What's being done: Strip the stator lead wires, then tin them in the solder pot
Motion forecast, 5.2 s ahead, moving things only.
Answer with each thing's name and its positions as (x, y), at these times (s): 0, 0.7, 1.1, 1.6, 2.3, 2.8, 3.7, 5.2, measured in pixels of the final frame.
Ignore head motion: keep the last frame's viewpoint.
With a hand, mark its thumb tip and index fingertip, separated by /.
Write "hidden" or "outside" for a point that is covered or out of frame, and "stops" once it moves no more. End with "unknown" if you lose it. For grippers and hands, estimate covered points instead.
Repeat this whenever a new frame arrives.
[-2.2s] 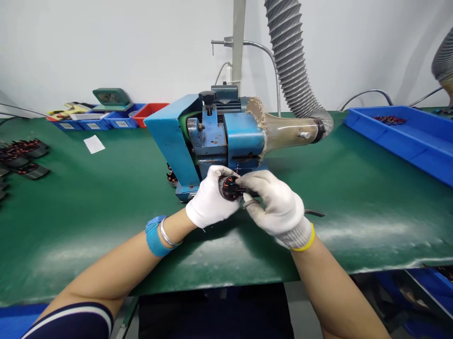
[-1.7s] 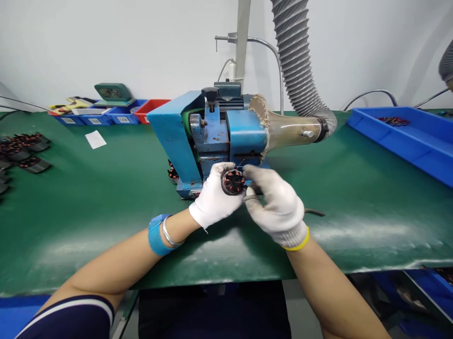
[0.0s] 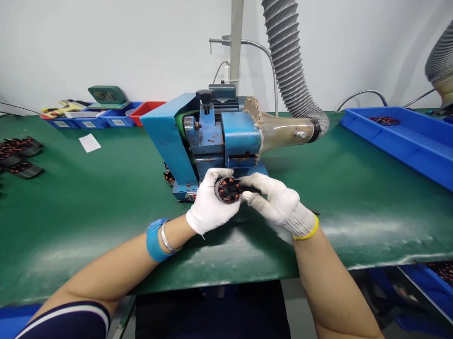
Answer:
copper-wound stator: (227, 189) (233, 186) (231, 183) (232, 175) (236, 173) (239, 175) (233, 197) outside
copper-wound stator: (169, 177) (169, 177) (169, 177) (169, 177) (169, 177) (169, 177) (169, 177) (160, 195)
left hand: (239, 195)/(229, 173) (247, 195)/(228, 167) (251, 190)/(233, 170) (256, 182)/(239, 165) (258, 177)/(239, 163) (260, 179)/(238, 167) (255, 204)/(231, 184) (174, 204)/(168, 182)
right hand: (245, 194)/(235, 185) (246, 178)/(242, 173) (244, 179)/(236, 172) (249, 172)/(240, 167) (255, 168)/(243, 162) (257, 170)/(244, 163) (248, 194)/(236, 186) (214, 212)/(210, 212)

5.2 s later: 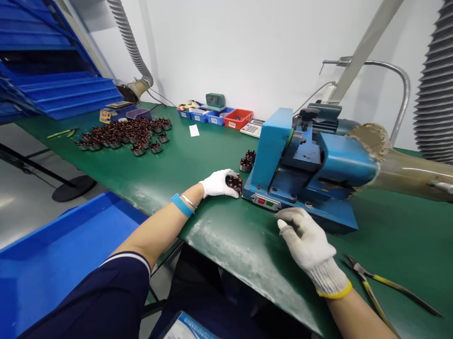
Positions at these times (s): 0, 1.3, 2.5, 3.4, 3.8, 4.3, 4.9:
copper-wound stator: (234, 184) (350, 201) (341, 201) (334, 193) (329, 211) stops
left hand: (240, 196)/(238, 176) (322, 213)/(320, 183) (326, 212)/(326, 189) (334, 207)/(336, 185) (326, 224)/(330, 192) (323, 224)/(318, 193) (324, 225)/(316, 194)
right hand: (281, 222)/(275, 220) (319, 204)/(326, 188) (321, 200)/(337, 192) (337, 194)/(339, 191) (314, 220)/(341, 195) (319, 220)/(326, 191) (354, 204)/(346, 198)

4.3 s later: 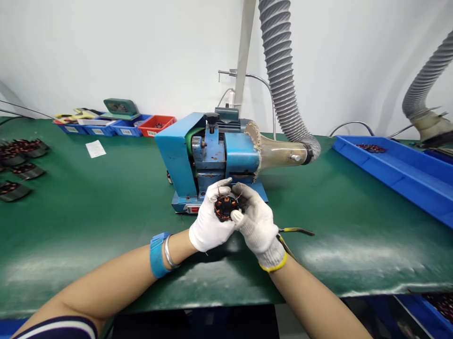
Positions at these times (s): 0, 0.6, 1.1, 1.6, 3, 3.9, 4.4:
copper-wound stator: (226, 207) (233, 206) (237, 189) (240, 197) (234, 208) (229, 202) (227, 206)
left hand: (241, 213)/(229, 190) (244, 213)/(232, 189) (240, 198)/(235, 182) (242, 207)/(235, 188) (244, 227)/(242, 200) (240, 211)/(231, 186) (235, 211)/(228, 187)
right hand: (230, 216)/(235, 186) (252, 190)/(251, 185) (227, 190)/(231, 180) (228, 203)/(237, 184) (255, 212)/(249, 178) (254, 205)/(253, 179) (247, 204)/(240, 204)

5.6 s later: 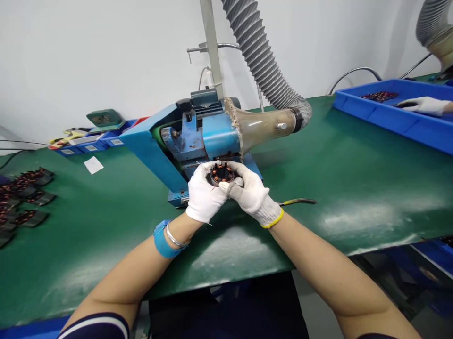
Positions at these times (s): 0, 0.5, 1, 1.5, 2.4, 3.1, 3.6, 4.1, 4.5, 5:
copper-wound stator: (222, 175) (223, 176) (224, 175) (192, 213) hidden hidden hidden hidden hidden hidden
copper-wound stator: hidden hidden hidden hidden (169, 176) (162, 200) (164, 214) (181, 222) (225, 175) (226, 167)
left hand: (240, 180)/(218, 164) (241, 182)/(220, 164) (243, 179)/(219, 166) (206, 215)/(199, 198) (162, 202)/(144, 195) (166, 213)/(158, 188) (169, 223)/(158, 198) (199, 223)/(176, 206) (238, 181)/(215, 169) (234, 171)/(219, 168)
right hand: (220, 184)/(222, 163) (220, 184)/(222, 161) (222, 182)/(220, 162) (209, 227)/(208, 187) (197, 242)/(190, 220) (206, 232)/(201, 217) (206, 236)/(201, 221) (196, 236)/(197, 205) (216, 182)/(227, 168) (226, 167)/(229, 164)

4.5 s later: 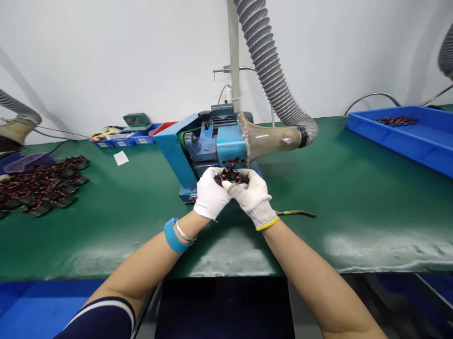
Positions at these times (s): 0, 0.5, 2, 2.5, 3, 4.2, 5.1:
copper-wound stator: (231, 177) (233, 170) (207, 190) (207, 189) (219, 200) (235, 176) (207, 197)
left hand: (242, 184)/(224, 172) (240, 175)/(227, 170) (210, 207)/(215, 180) (220, 197)/(207, 178) (230, 204)/(218, 190) (238, 180)/(228, 173) (213, 213)/(219, 185)
right hand: (223, 182)/(234, 172) (232, 170)/(236, 168) (213, 208)/(214, 183) (231, 180)/(234, 176) (252, 164)/(249, 172) (226, 176)/(229, 165) (222, 209)/(206, 186)

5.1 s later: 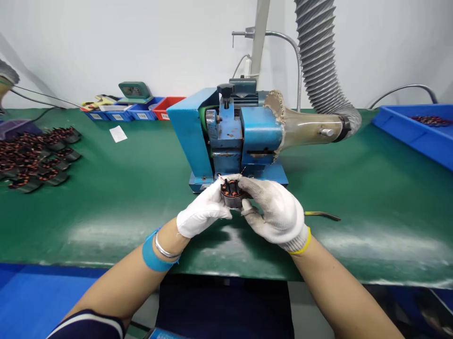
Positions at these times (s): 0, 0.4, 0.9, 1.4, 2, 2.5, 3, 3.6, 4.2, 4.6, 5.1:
copper-wound stator: (233, 193) (231, 188) (232, 191) (229, 193) (232, 185) (252, 172) (253, 167) (256, 169) (118, 205) (46, 185) (46, 185)
copper-wound stator: hidden hidden hidden hidden hidden hidden hidden hidden (191, 149) (191, 149) (184, 161)
left hand: (237, 212)/(243, 178) (244, 204)/(238, 174) (251, 202)/(241, 177) (234, 206)/(236, 180) (245, 196)/(230, 169) (269, 177)/(252, 161) (267, 170)/(254, 161) (268, 174)/(252, 163) (133, 210)/(100, 209) (185, 167)/(164, 148) (194, 171)/(172, 141)
right hand: (246, 207)/(234, 181) (254, 197)/(265, 160) (250, 203)/(243, 173) (246, 203)/(240, 184) (252, 188)/(248, 181) (262, 170)/(253, 160) (267, 163)/(256, 157) (267, 167)/(257, 159) (234, 220)/(227, 207) (213, 231)/(205, 223) (226, 215)/(220, 208)

